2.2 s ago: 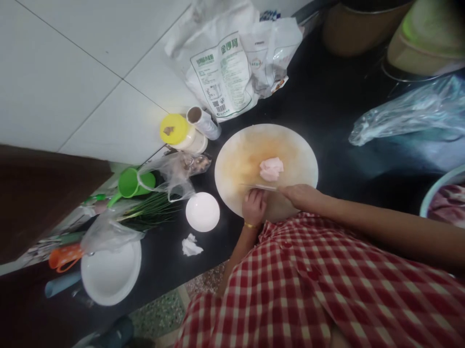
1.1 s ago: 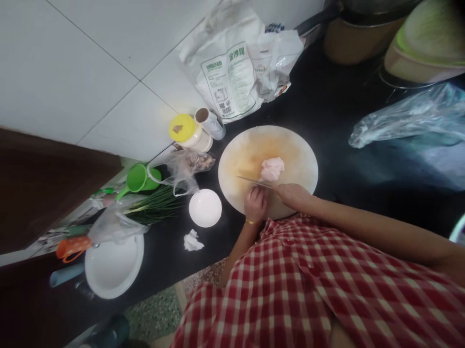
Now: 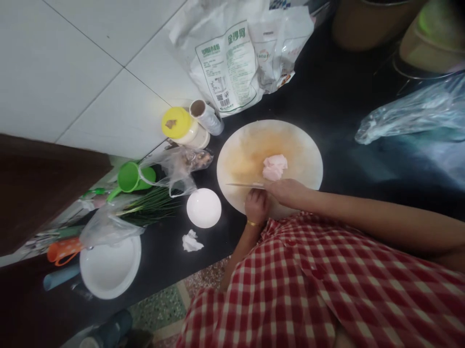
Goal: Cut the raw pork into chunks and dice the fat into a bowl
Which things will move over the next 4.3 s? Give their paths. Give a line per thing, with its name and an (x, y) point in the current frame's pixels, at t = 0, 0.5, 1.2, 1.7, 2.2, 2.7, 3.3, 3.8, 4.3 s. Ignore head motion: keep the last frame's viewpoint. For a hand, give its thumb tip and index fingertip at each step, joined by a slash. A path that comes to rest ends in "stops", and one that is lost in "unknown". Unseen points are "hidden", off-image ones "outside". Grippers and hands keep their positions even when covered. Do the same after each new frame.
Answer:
steel cleaver: (248, 186) (249, 183) (274, 174) (267, 191) (258, 188) (249, 185) (269, 186) (268, 194) (255, 189)
right hand: (275, 191)/(272, 191) (276, 191)/(271, 189) (299, 187)/(302, 186) (303, 199)/(298, 198) (288, 196)/(282, 194) (274, 191)/(271, 188) (298, 195)/(299, 193) (304, 204)/(296, 201) (285, 196)/(280, 194)

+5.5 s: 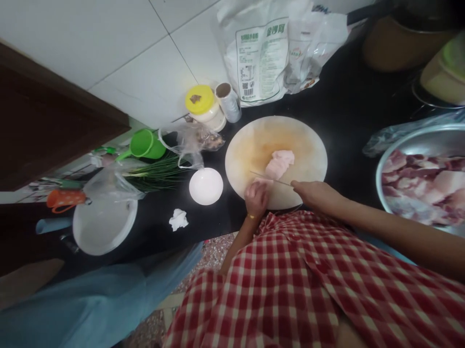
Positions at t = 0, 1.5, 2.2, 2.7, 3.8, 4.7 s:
steel cleaver: (271, 179) (261, 177) (274, 183) (273, 177) (276, 190) (273, 177)
right hand: (298, 190)/(297, 189) (284, 185)/(281, 181) (299, 195)/(296, 192) (298, 190)/(298, 189) (300, 199)/(292, 192) (296, 188)/(300, 187)

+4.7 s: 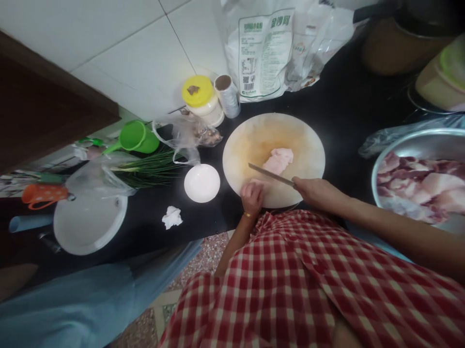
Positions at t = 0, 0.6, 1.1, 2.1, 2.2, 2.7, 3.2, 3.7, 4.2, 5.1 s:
steel cleaver: (272, 175) (268, 186) (253, 181) (278, 171) (278, 170) (268, 177) (266, 185) (267, 184) (260, 178) (266, 185)
right hand: (295, 187)/(298, 186) (299, 202)/(293, 195) (283, 195)/(279, 190) (295, 182)/(294, 185) (295, 183)/(294, 186) (292, 192)/(294, 190) (296, 203)/(290, 200) (289, 199)/(284, 194) (280, 189)/(276, 186) (291, 201)/(288, 196)

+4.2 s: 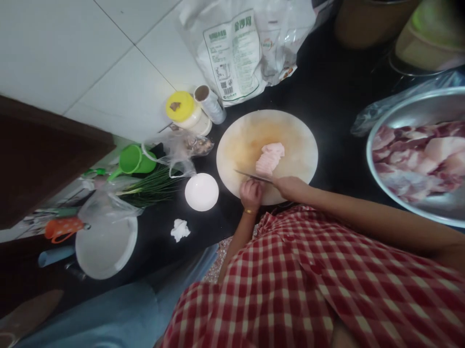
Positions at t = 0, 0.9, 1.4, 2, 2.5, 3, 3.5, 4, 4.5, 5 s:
steel cleaver: (255, 177) (260, 184) (259, 185) (262, 182) (251, 177) (264, 165) (257, 185) (258, 183) (255, 178) (262, 164)
right hand: (276, 185)/(273, 181) (287, 195)/(284, 190) (290, 199)/(284, 195) (288, 194)/(281, 190) (273, 186)/(269, 181) (282, 181)/(285, 178) (290, 199)/(284, 196) (283, 195)/(278, 190) (274, 187)/(272, 181) (281, 180)/(283, 179)

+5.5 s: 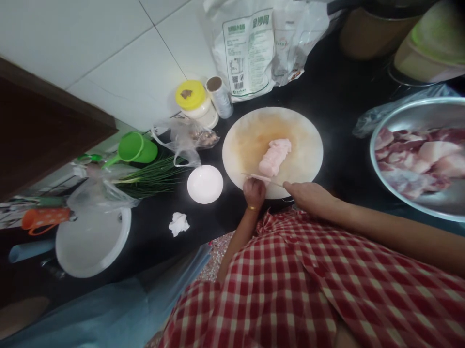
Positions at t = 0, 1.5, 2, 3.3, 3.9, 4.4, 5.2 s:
steel cleaver: (262, 179) (269, 159) (260, 181) (241, 172) (266, 160) (271, 178) (272, 176)
right hand: (296, 193)/(288, 191) (286, 176)/(287, 176) (293, 195)/(287, 192) (263, 185)/(261, 179) (284, 175)/(286, 174) (291, 193)/(293, 191) (290, 188)/(292, 187)

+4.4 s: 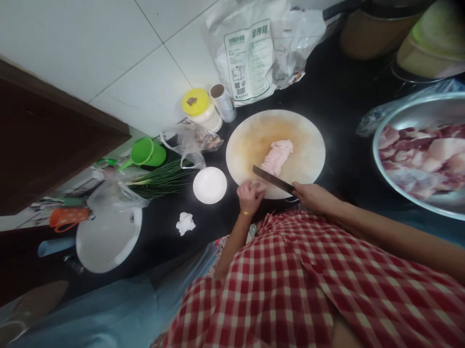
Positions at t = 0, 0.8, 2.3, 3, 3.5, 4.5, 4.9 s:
steel cleaver: (273, 179) (274, 177) (267, 178) (249, 167) (265, 179) (269, 175) (262, 177)
left hand: (265, 191)/(258, 184) (261, 184)/(256, 179) (261, 184)/(262, 182) (260, 184)/(262, 181) (261, 184)/(261, 182) (257, 184)/(259, 181) (257, 184)/(258, 183)
right hand: (293, 193)/(295, 191) (292, 188)/(295, 187) (288, 200)/(287, 195) (267, 185)/(266, 180) (283, 197)/(287, 194) (280, 192)/(285, 190) (274, 195)/(278, 192)

